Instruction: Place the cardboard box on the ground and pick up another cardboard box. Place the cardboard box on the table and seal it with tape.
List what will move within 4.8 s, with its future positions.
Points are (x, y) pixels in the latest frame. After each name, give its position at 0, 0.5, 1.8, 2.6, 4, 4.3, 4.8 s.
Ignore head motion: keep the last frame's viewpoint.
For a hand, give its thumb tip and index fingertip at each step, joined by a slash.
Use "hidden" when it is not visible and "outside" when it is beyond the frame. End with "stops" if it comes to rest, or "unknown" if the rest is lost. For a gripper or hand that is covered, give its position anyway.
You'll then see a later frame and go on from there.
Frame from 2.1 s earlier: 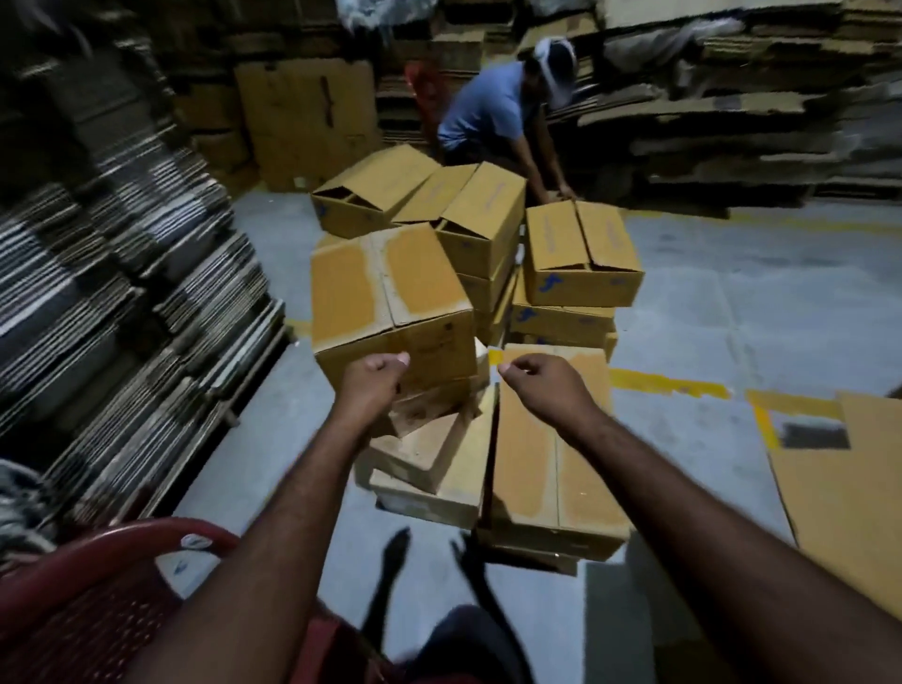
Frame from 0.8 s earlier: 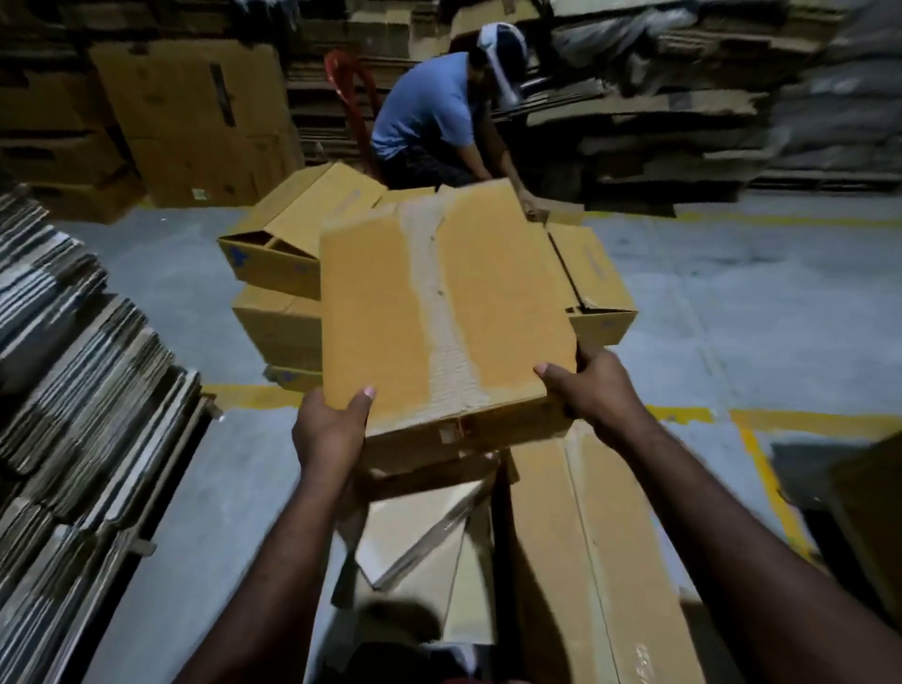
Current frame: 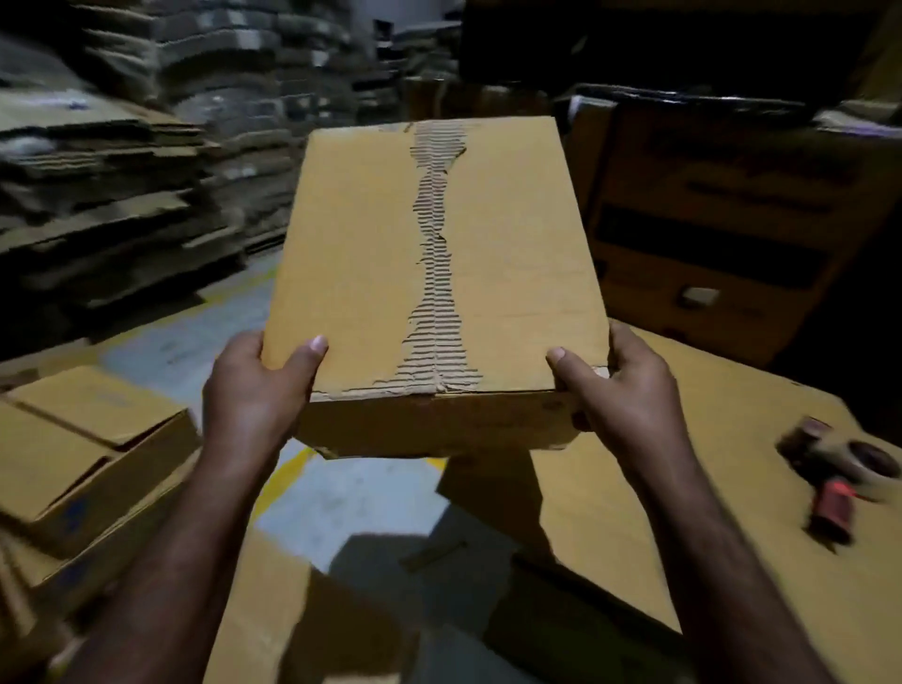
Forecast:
cardboard box with torn seam: (438, 289) (701, 389) (719, 347) (715, 355) (662, 366) (660, 374) (661, 381)
red-handled tape dispenser: (837, 477) (837, 477) outside (840, 258) (724, 272) (709, 275) (708, 272)
left hand: (321, 332)/(301, 350) (607, 352)/(564, 351) (765, 352)/(744, 368) (780, 229)/(783, 263) (677, 258)/(685, 262) (665, 270)/(675, 273) (665, 272)/(659, 262)
right hand: (557, 349)/(574, 326) (819, 413)/(845, 415) outside (814, 318)/(873, 278) (700, 300)/(735, 275) (691, 299)/(722, 271) (688, 296)/(717, 268)

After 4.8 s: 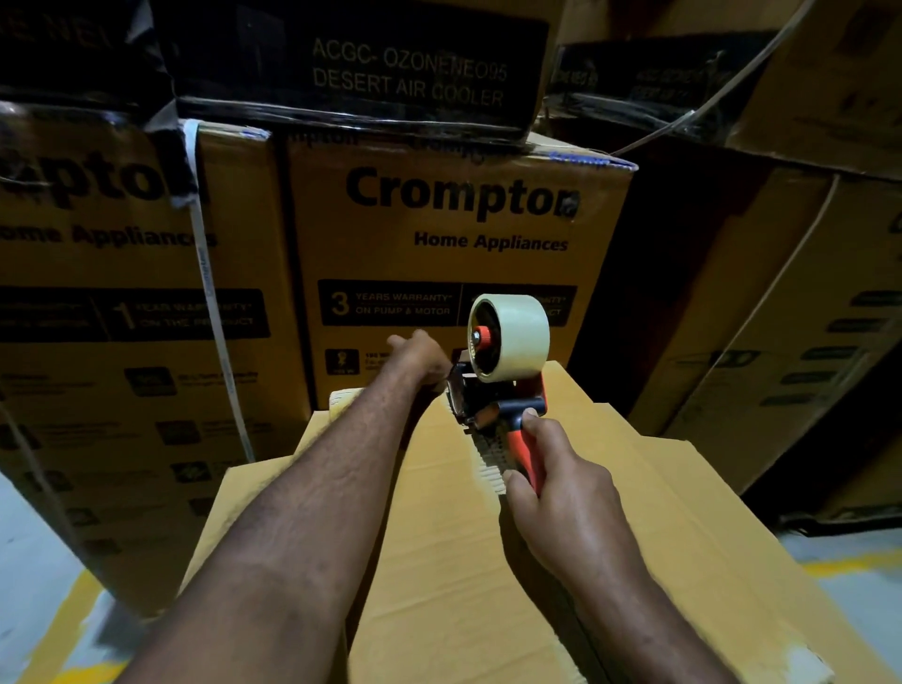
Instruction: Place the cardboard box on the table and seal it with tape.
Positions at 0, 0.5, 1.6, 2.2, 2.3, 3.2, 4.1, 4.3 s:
cardboard box with torn seam: (500, 543) (507, 557) (514, 577) (524, 584) (525, 586) outside outside outside
red-handled tape dispenser: (502, 378) (502, 377) (523, 415) (541, 448) (544, 454) (612, 553) outside outside
left hand: (441, 364)/(426, 346) (450, 373)/(446, 392) (466, 375)/(462, 383) (508, 431)/(501, 384) (510, 433)/(503, 385) outside/(556, 610) outside/(573, 621) outside/(578, 612)
right hand: (508, 461)/(527, 401) (518, 457)/(529, 399) (548, 507)/(550, 434) (567, 553)/(571, 478) (567, 559)/(572, 480) (643, 683)/(645, 604) outside outside

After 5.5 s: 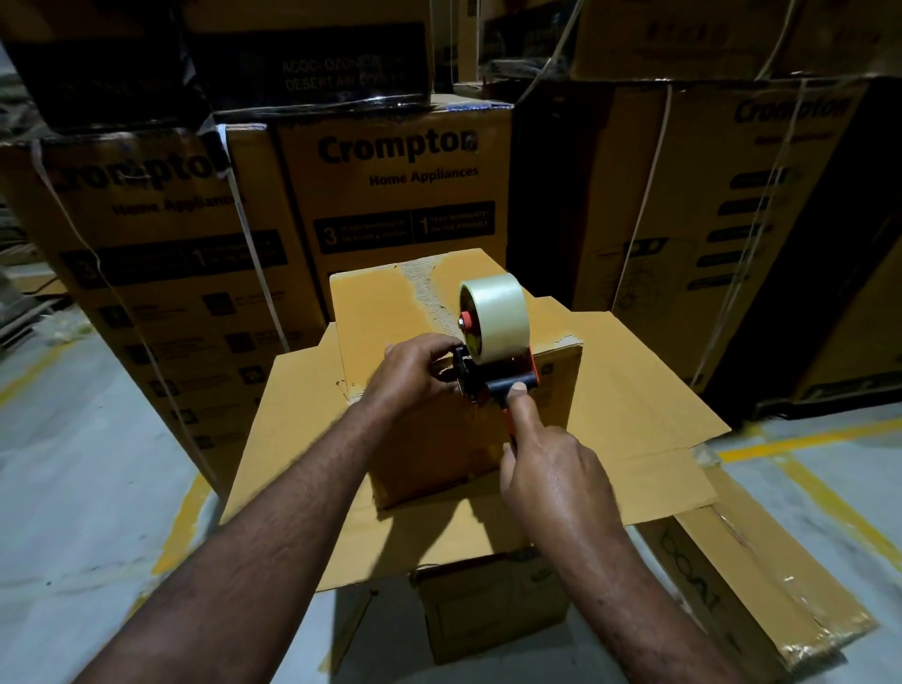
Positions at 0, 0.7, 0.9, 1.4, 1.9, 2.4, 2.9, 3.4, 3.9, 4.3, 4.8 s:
cardboard box with torn seam: (448, 374) (444, 376) (447, 376) (453, 378) (447, 376) (442, 372) (447, 369) (451, 367) (447, 347) (472, 340) (472, 340)
red-handled tape dispenser: (495, 353) (512, 385) (513, 392) (522, 416) (508, 401) (506, 391) (552, 379) (553, 256) (510, 232) (485, 224) (429, 227)
left hand: (451, 386)/(461, 345) (472, 377)/(475, 361) (472, 387)/(473, 375) (480, 402)/(482, 395) (473, 385)/(478, 348) (474, 379)/(471, 346) (481, 372)/(473, 364) (463, 384)/(470, 342) (391, 351)/(418, 323) (415, 244)/(442, 279) (382, 225)/(402, 270)
right hand: (505, 428)/(523, 367) (519, 466)/(541, 406) (520, 478)/(544, 418) (523, 510)/(548, 448) (515, 490)/(535, 430) (500, 463)/(512, 425) (558, 438)/(572, 391) (557, 317)/(577, 270) (524, 247)/(523, 234) (488, 245)/(499, 225) (459, 285)/(457, 232)

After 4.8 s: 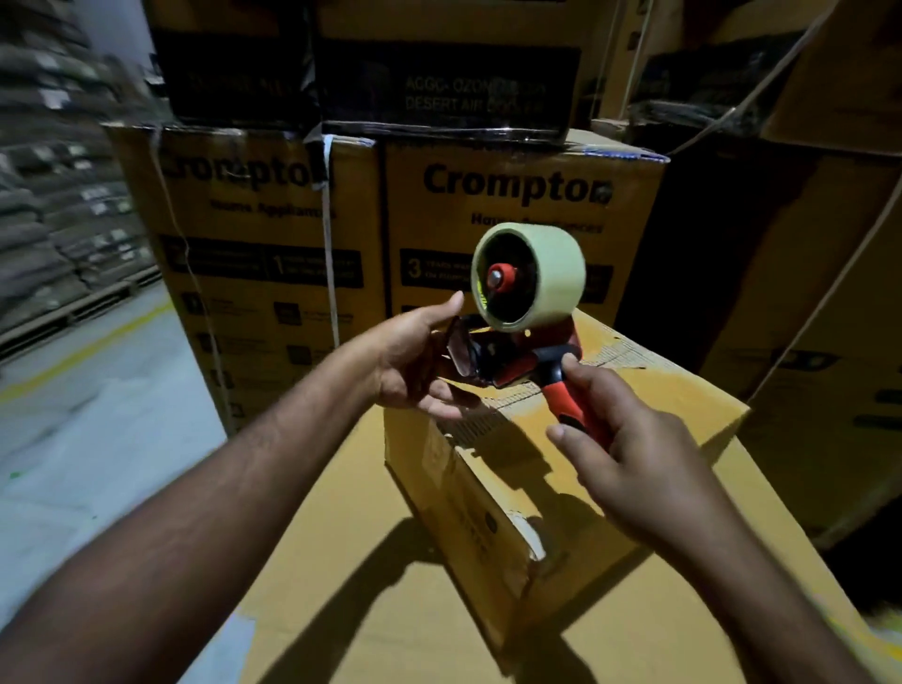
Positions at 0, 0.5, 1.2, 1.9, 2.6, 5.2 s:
cardboard box with torn seam: (552, 465) (552, 465) (552, 465) (552, 465) (539, 449) (532, 453)
red-handled tape dispenser: (524, 327) (471, 318) (416, 318) (407, 332) (397, 342) (450, 446)
left hand: (464, 297)/(476, 353) (414, 326)/(422, 331) (382, 339)/(389, 342) (366, 336)/(377, 330) (386, 361)/(400, 361) (453, 409)/(450, 358)
right hand: (548, 425)/(564, 343) (499, 407)/(511, 337) (446, 399)/(455, 332) (428, 413)/(437, 345) (413, 415)/(424, 346) (502, 544)/(487, 449)

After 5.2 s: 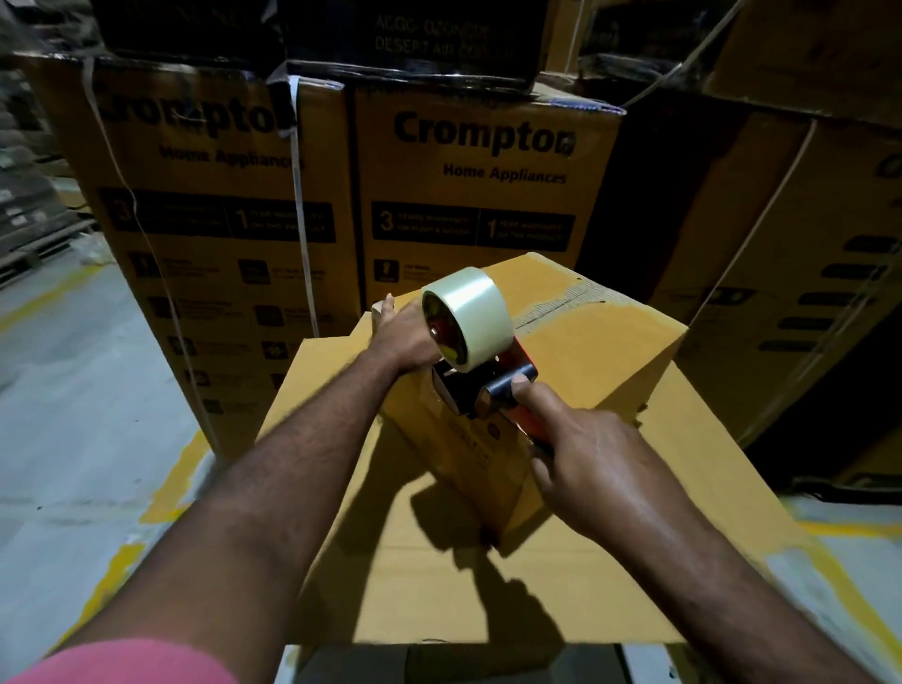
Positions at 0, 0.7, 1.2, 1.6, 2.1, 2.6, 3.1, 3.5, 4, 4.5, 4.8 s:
cardboard box with torn seam: (524, 378) (522, 392) (513, 387) (515, 386) (522, 390) (519, 386) (515, 378) (504, 367) (503, 358) (498, 346) (509, 343)
red-handled tape dispenser: (479, 360) (537, 402) (571, 445) (595, 468) (598, 480) (585, 474) (608, 462) (661, 307) (479, 263) (456, 270) (468, 278)
left hand: (453, 344)/(445, 299) (490, 384)/(475, 351) (497, 350)/(485, 345) (500, 344)/(496, 349) (514, 356)/(507, 350) (545, 444)/(539, 406) (543, 438)/(541, 417) (531, 424)/(534, 415) (461, 396)/(441, 360) (431, 353)/(413, 329) (438, 298)/(413, 302)
right hand: (529, 434)/(514, 357) (590, 491)/(585, 407) (629, 550)/(639, 455) (650, 586)/(665, 485) (656, 588)/(664, 495) (632, 588)/(648, 494) (665, 563)/(657, 481) (739, 411)/(722, 330) (489, 326)/(502, 284) (450, 322)/(469, 292) (457, 317)/(476, 291)

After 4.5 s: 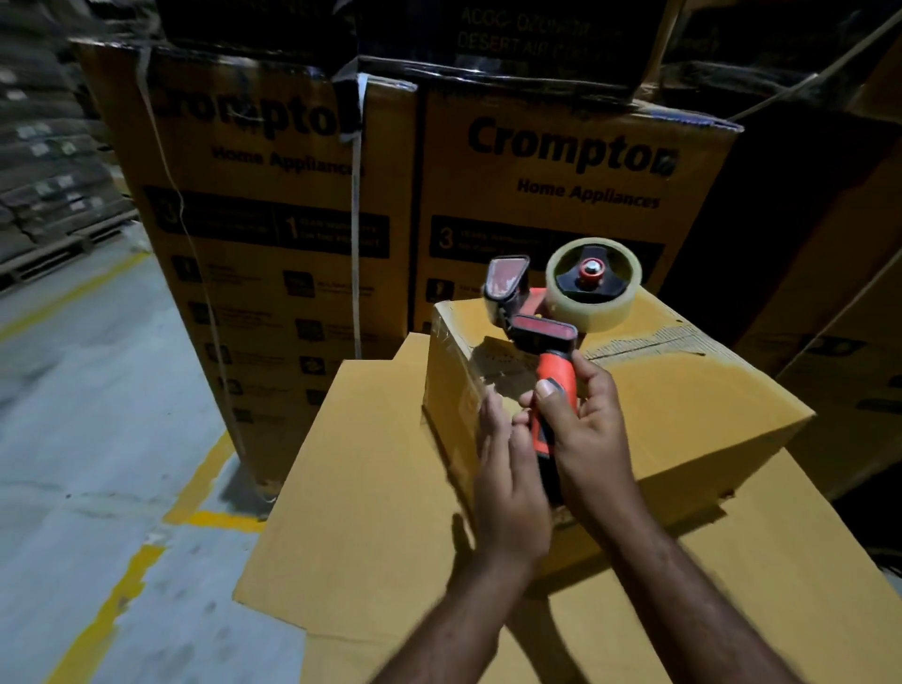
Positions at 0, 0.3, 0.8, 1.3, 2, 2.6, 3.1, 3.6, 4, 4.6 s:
cardboard box with torn seam: (599, 420) (602, 419) (604, 424) (606, 424) (623, 418) (637, 422) (583, 442) (607, 462) stops
red-handled tape dispenser: (555, 322) (567, 331) (545, 320) (542, 321) (559, 325) (574, 330) (743, 345) (842, 372) outside outside
left hand: (519, 427)/(492, 387) (529, 355)/(486, 347) (442, 303)/(447, 330) (447, 299)/(457, 305) (519, 467)/(503, 425) (566, 480)/(518, 430) (431, 440)/(438, 404) (593, 345)/(611, 351) (812, 263)/(836, 340) (822, 317)/(809, 325)
right hand: (544, 389)/(567, 350) (551, 381)/(574, 347) (535, 381)/(562, 339) (532, 379)/(556, 338) (541, 383)/(567, 342) (554, 383)/(577, 350) (703, 405)/(737, 368) (792, 456)/(856, 411) outside (883, 417)/outside

